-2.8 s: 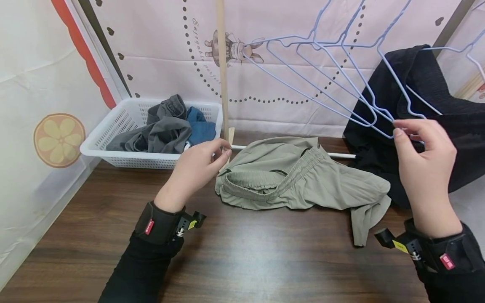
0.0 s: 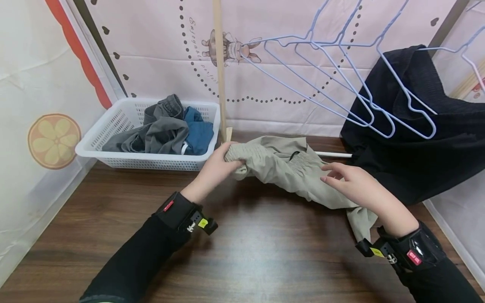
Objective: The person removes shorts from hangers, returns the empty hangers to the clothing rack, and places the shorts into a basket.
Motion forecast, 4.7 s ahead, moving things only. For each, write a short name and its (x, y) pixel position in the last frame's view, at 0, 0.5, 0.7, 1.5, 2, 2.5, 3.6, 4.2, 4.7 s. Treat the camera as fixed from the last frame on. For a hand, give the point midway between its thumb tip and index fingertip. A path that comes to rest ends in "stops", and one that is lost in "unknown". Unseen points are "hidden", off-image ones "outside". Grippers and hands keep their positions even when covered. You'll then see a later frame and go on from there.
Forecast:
khaki shorts: (292, 171) (288, 171) (280, 173) (266, 173) (272, 177) (276, 180) (275, 182) (276, 180) (276, 185)
left hand: (233, 153) (217, 122) (212, 108) (245, 123) (253, 150) (252, 162) (252, 178) (242, 168) (240, 168)
right hand: (310, 173) (311, 172) (311, 172) (305, 172) (302, 169) (298, 170) (294, 173) (295, 173) (298, 172)

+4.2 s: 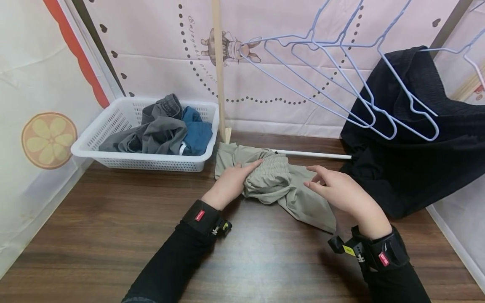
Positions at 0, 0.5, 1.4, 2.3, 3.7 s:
khaki shorts: (276, 182) (276, 186) (275, 186) (275, 178) (260, 163)
left hand: (241, 169) (239, 169) (239, 170) (234, 160) (218, 141)

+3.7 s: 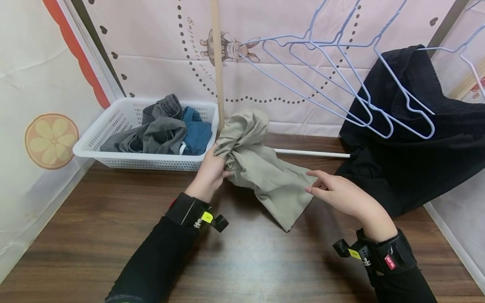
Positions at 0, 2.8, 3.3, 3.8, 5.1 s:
khaki shorts: (259, 162) hidden hidden (158, 106) (180, 125)

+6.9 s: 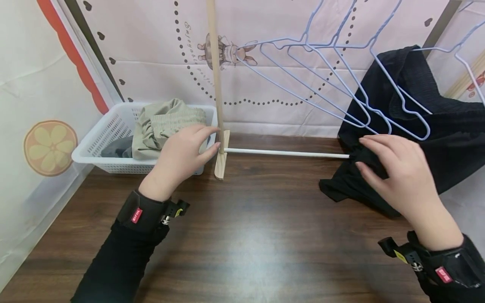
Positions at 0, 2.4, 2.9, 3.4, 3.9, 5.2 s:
black shorts: (408, 130) (408, 130) (399, 131) (393, 131) (386, 137) (344, 159)
blue wire hanger: (449, 72) (449, 72) (445, 63) (441, 54) (430, 75) (351, 128)
left hand: (210, 136) (222, 149) (222, 150) (222, 149) (224, 150) (228, 148)

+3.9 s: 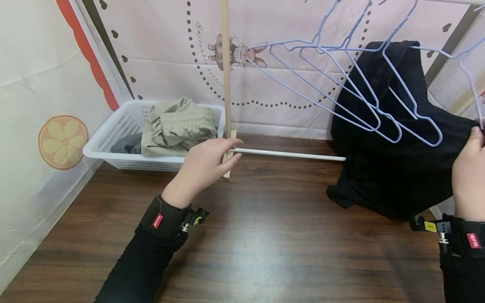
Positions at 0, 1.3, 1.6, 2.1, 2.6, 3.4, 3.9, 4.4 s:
black shorts: (396, 141) (351, 162) (337, 162) (320, 164) (309, 168) (299, 172) stops
blue wire hanger: (443, 80) (360, 131) (346, 134) (321, 144) (304, 151) (283, 159) (282, 154) (288, 154)
right hand: (471, 128) (381, 151) (365, 156) (344, 157) (332, 161) (325, 165) (334, 162) (336, 155)

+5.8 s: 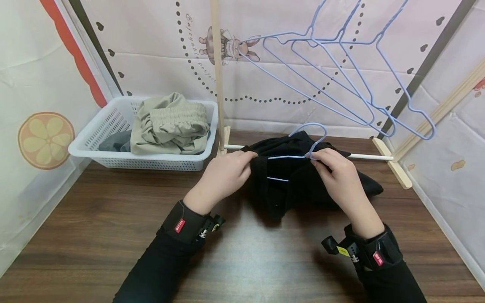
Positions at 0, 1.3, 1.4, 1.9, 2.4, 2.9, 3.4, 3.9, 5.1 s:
blue wire hanger: (305, 164) (321, 159) (321, 159) (319, 159) (308, 152) (293, 140) (281, 134) (274, 129) (290, 138)
left hand: (244, 159) (232, 159) (233, 158) (234, 159) (220, 149) (202, 137) (191, 132) (185, 130) (196, 133)
right hand: (300, 159) (323, 151) (322, 151) (320, 152) (319, 150) (323, 150) (324, 151) stops

